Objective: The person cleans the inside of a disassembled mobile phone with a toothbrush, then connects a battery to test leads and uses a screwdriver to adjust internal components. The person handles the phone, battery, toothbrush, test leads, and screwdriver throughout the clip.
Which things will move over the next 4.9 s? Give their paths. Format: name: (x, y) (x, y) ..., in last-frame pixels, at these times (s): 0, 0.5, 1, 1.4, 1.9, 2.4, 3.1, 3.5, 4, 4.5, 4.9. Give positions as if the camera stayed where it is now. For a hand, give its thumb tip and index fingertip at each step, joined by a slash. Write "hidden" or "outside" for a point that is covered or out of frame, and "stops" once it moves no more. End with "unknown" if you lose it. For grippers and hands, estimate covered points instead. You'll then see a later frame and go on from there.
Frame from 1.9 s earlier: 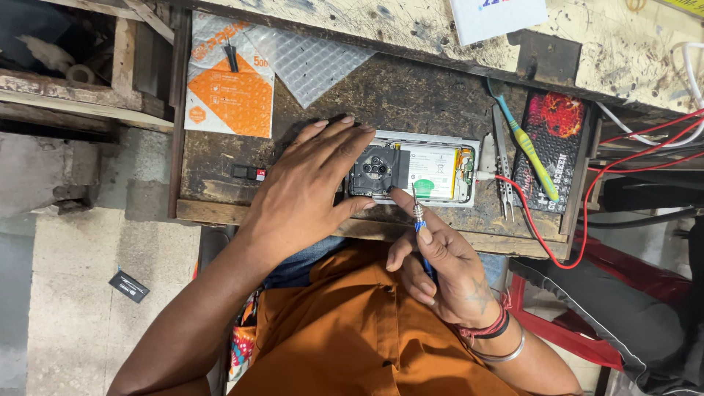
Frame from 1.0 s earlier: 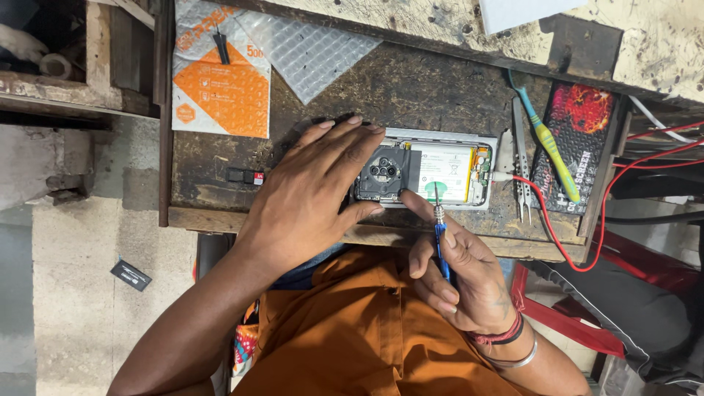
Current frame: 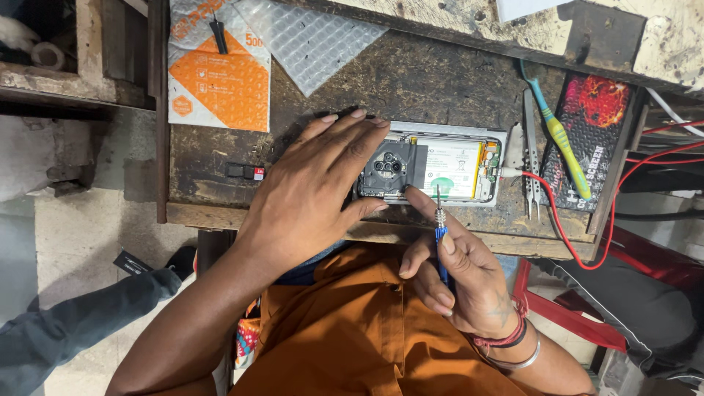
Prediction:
blue precision screwdriver: (441, 235) (442, 229) (446, 228) (448, 226) (444, 232) (405, 219) (395, 214) (401, 219) (400, 204) hidden hidden
left hand: (384, 206)/(378, 123) (383, 205)/(379, 121) (385, 206)/(380, 124) (384, 204)/(382, 121) (384, 207)/(379, 123) (376, 206)/(372, 118) (365, 204)/(367, 119) (365, 200)/(368, 119) (372, 202)/(368, 120) stops
right hand: (450, 237)/(414, 195) (452, 233)/(414, 193) (457, 230)/(416, 193) (462, 227)/(417, 192) (454, 237)/(420, 198) (392, 226)/(387, 186) (376, 223)/(377, 181) (384, 227)/(384, 195) (406, 210)/(402, 189) stops

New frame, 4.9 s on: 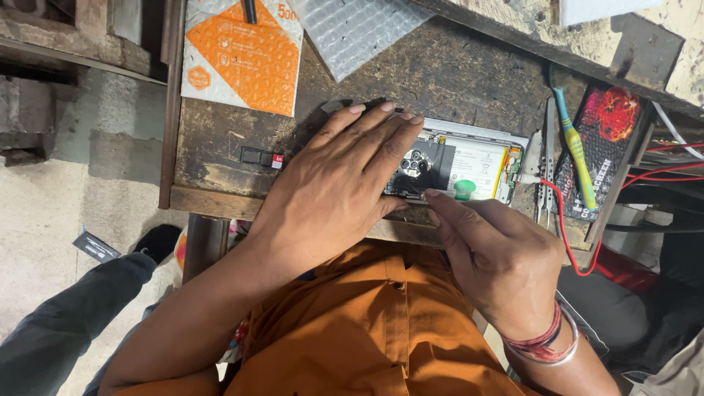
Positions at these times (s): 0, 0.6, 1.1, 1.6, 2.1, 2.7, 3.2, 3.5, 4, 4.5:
blue precision screwdriver: hidden hidden hidden hidden hidden (487, 170) (471, 139) (466, 138) hidden hidden
left hand: (397, 206)/(409, 121) (395, 206)/(406, 119) (393, 206)/(405, 121) (394, 211)/(405, 125) (394, 210)/(403, 122) (397, 208)/(399, 111) (400, 202)/(403, 106) (401, 202)/(405, 107) (402, 206)/(404, 112) (401, 206)/(403, 113)
right hand: (436, 218)/(435, 196) (434, 218)/(433, 196) (436, 220)/(431, 197) (452, 233)/(444, 224) (434, 225)/(433, 216) (473, 178)/(473, 158) (480, 147)/(477, 129) (482, 144)/(471, 129) (484, 156)/(485, 151) (497, 158)/(490, 144)

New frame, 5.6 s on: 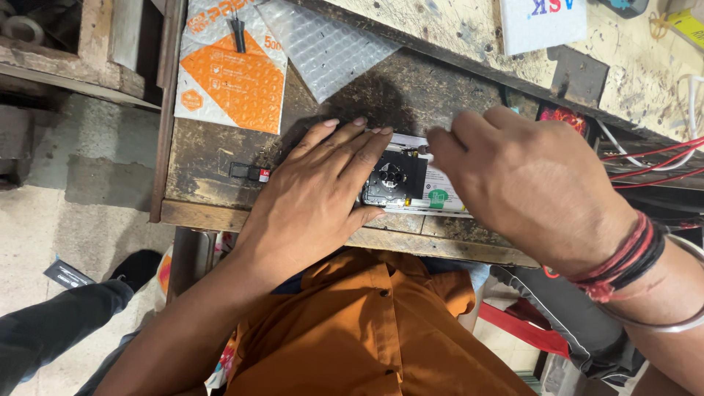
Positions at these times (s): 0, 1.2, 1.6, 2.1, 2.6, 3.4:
blue precision screwdriver: (426, 151) (423, 151) (412, 146) (407, 148) hidden hidden
left hand: (384, 214)/(379, 129) (364, 196)/(379, 186) (365, 205)/(376, 186) stops
right hand: (461, 164)/(434, 137) (430, 157)/(434, 143) (421, 155)/(422, 141) (422, 171)/(409, 161) (420, 162)/(430, 152) (438, 164)/(419, 149)

